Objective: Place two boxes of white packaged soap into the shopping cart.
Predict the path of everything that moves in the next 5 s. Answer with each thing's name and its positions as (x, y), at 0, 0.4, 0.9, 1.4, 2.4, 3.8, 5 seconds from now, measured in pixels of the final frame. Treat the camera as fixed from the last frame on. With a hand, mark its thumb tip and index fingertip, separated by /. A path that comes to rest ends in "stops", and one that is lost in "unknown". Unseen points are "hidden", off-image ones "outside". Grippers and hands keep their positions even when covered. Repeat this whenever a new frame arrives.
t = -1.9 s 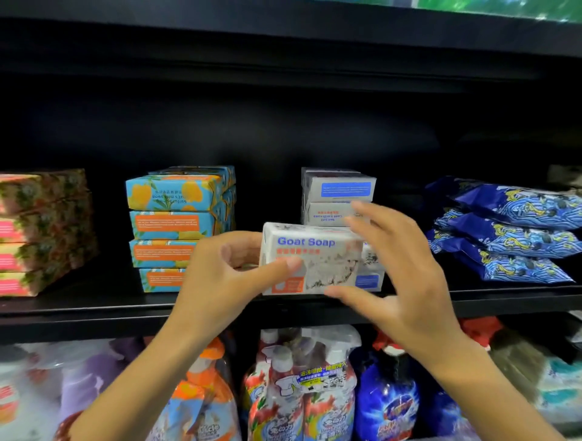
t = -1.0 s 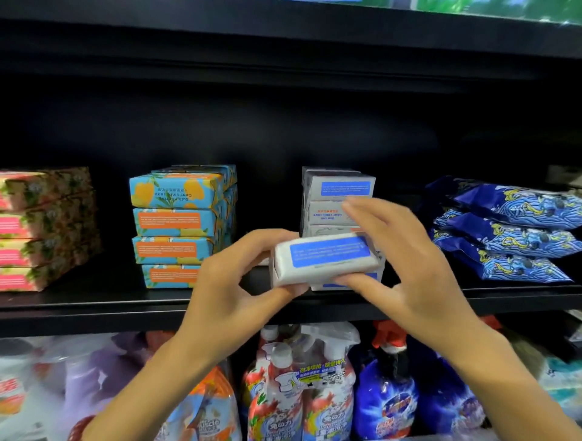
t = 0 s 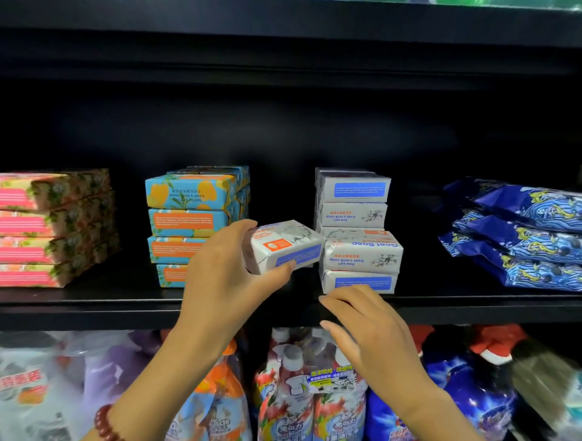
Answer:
white Goat Soap box: (284, 246) (292, 231) (290, 233) (294, 230) (279, 229) stops
white Goat Soap box: (362, 251) (362, 251) (362, 251) (362, 251) (353, 260) (331, 264) (445, 270)
left hand: (294, 265)/(260, 217) (298, 244)/(261, 210) (294, 244)/(258, 212) (277, 256)/(271, 235) (297, 271)/(293, 280) (331, 291)/(319, 250) (314, 278)/(306, 292)
right hand: (325, 318)/(323, 299) (327, 326)/(323, 299) (324, 337)/(321, 301) (325, 338)/(321, 301) (363, 271)/(363, 245) (346, 285)/(357, 218) (354, 294)/(358, 258)

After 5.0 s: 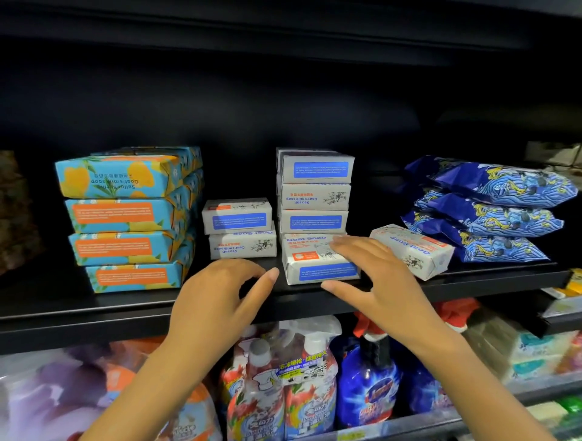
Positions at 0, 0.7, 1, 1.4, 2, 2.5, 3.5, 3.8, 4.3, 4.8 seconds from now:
white Goat Soap box: (412, 251) (412, 251) (412, 251) (412, 251) (412, 251) (406, 251) (409, 264) outside hidden hidden
white Goat Soap box: (320, 260) (317, 281) (307, 279) (299, 247) (298, 250) (297, 250) (306, 266) (390, 380) hidden hidden
left hand: (277, 270)/(270, 285) (304, 278)/(283, 283) (300, 296)/(300, 275) (313, 285)/(302, 239) (311, 260)/(302, 235) (305, 245)/(309, 238) (327, 264)/(324, 250) (417, 395)/(427, 363) unknown
right hand: (321, 283)/(324, 244) (329, 298)/(339, 268) (329, 286)/(329, 263) (300, 284)/(312, 230) (309, 287)/(321, 229) (396, 252)/(418, 247) (391, 268)/(411, 262) outside/(543, 423) unknown

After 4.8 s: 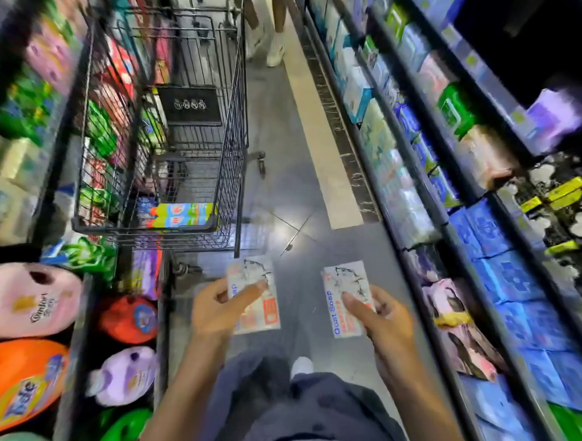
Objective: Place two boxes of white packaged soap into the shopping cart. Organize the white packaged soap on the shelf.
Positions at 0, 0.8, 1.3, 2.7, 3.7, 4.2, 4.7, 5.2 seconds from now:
white Goat Soap box: (348, 299) (310, 115) (212, 109) (213, 175) (204, 177) (204, 177) hidden hidden
white Goat Soap box: (254, 295) (238, 132) (202, 159) (205, 187) (204, 189) (204, 189) hidden hidden
left hand: (261, 286)/(260, 284) (241, 89)/(236, 96) (189, 121)/(187, 123) (191, 168)/(185, 178) (324, 204)/(320, 212) (312, 355)/(312, 371) outside unknown
right hand: (342, 300)/(343, 289) (292, 81)/(296, 91) (197, 81)/(198, 78) (196, 156)/(195, 158) (278, 167)/(271, 177) (261, 295)/(251, 298) outside unknown

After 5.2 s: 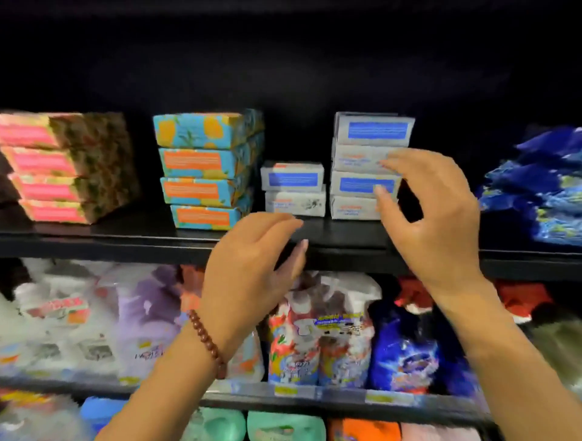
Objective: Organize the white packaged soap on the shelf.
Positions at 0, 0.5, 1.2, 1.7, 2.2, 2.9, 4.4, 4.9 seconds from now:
white Goat Soap box: (375, 130) (368, 135) (340, 179) (357, 189) (334, 193) (331, 195) (286, 150) (286, 150)
white Goat Soap box: (366, 159) (366, 159) (366, 159) (366, 159) (366, 159) (366, 159) (366, 160) (333, 196)
left hand: (300, 238)/(292, 223) (324, 215)/(311, 229) (333, 181)/(329, 173) (315, 163)/(330, 184) (321, 223)/(310, 180) (322, 231)/(314, 173) (286, 234)/(286, 240) (312, 181)/(318, 210)
right hand: (381, 182)/(386, 162) (359, 160)/(376, 120) (347, 203)/(362, 149) (384, 198)/(389, 166) (341, 221)/(373, 130) (331, 234)/(343, 163) (362, 194)/(370, 151) (348, 198)/(346, 182)

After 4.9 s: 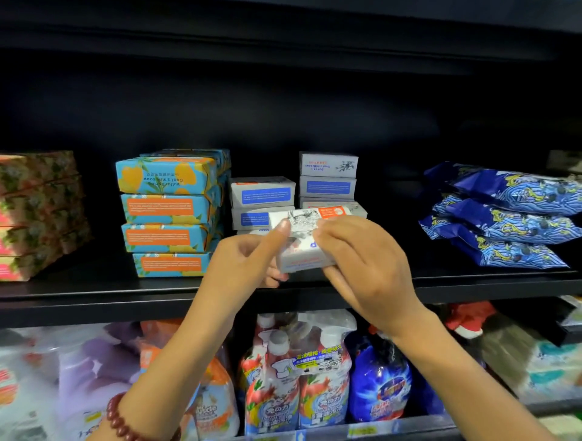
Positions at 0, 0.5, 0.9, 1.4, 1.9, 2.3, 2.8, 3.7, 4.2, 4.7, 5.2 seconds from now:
white Goat Soap box: (311, 238) (323, 240) (313, 246) (303, 249) (296, 179) (259, 169) stops
white Goat Soap box: (355, 211) (355, 211) (355, 211) (355, 211) (355, 211) (355, 211) (325, 216) (319, 244) (314, 255) (315, 257) (290, 254)
left hand: (293, 227)/(297, 252) (302, 263)/(303, 226) (305, 262)/(310, 244) (275, 253)/(296, 240) (273, 269)/(265, 266) (271, 271)/(266, 277) (273, 271)/(267, 280) (301, 263)/(286, 224) (303, 262)/(305, 269) (289, 284)/(287, 236) (255, 279)/(244, 247)
right hand: (326, 240)/(323, 225) (325, 256)/(334, 210) (351, 234)/(343, 236) (300, 276)/(304, 210) (287, 204)/(307, 157) (261, 173)/(268, 163) (323, 241)/(325, 200) (326, 260)/(339, 191) (333, 248)/(338, 247) (324, 266)/(319, 212) (288, 281)/(292, 224)

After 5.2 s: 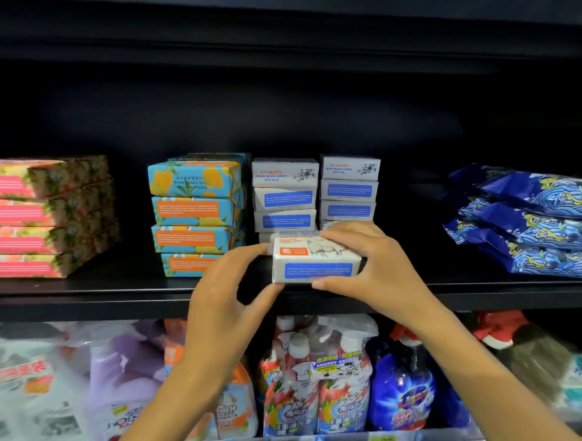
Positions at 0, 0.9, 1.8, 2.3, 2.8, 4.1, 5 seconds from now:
white Goat Soap box: (316, 257) (284, 250) (291, 253) stops
white Goat Soap box: (338, 236) (338, 236) (363, 248) (358, 249) (360, 255) (299, 227) (291, 225)
left hand: (279, 281)/(268, 249) (265, 288)/(255, 292) (321, 281)/(313, 280) (344, 268)/(327, 237) (323, 228)/(330, 250) (287, 279)/(278, 286) (316, 275)/(304, 285)
right hand: (311, 283)/(315, 227) (284, 254)/(285, 226) (355, 265)/(364, 227) (355, 280)/(358, 217) (386, 251)/(377, 239) (300, 241)/(317, 202) (353, 184)/(366, 164)

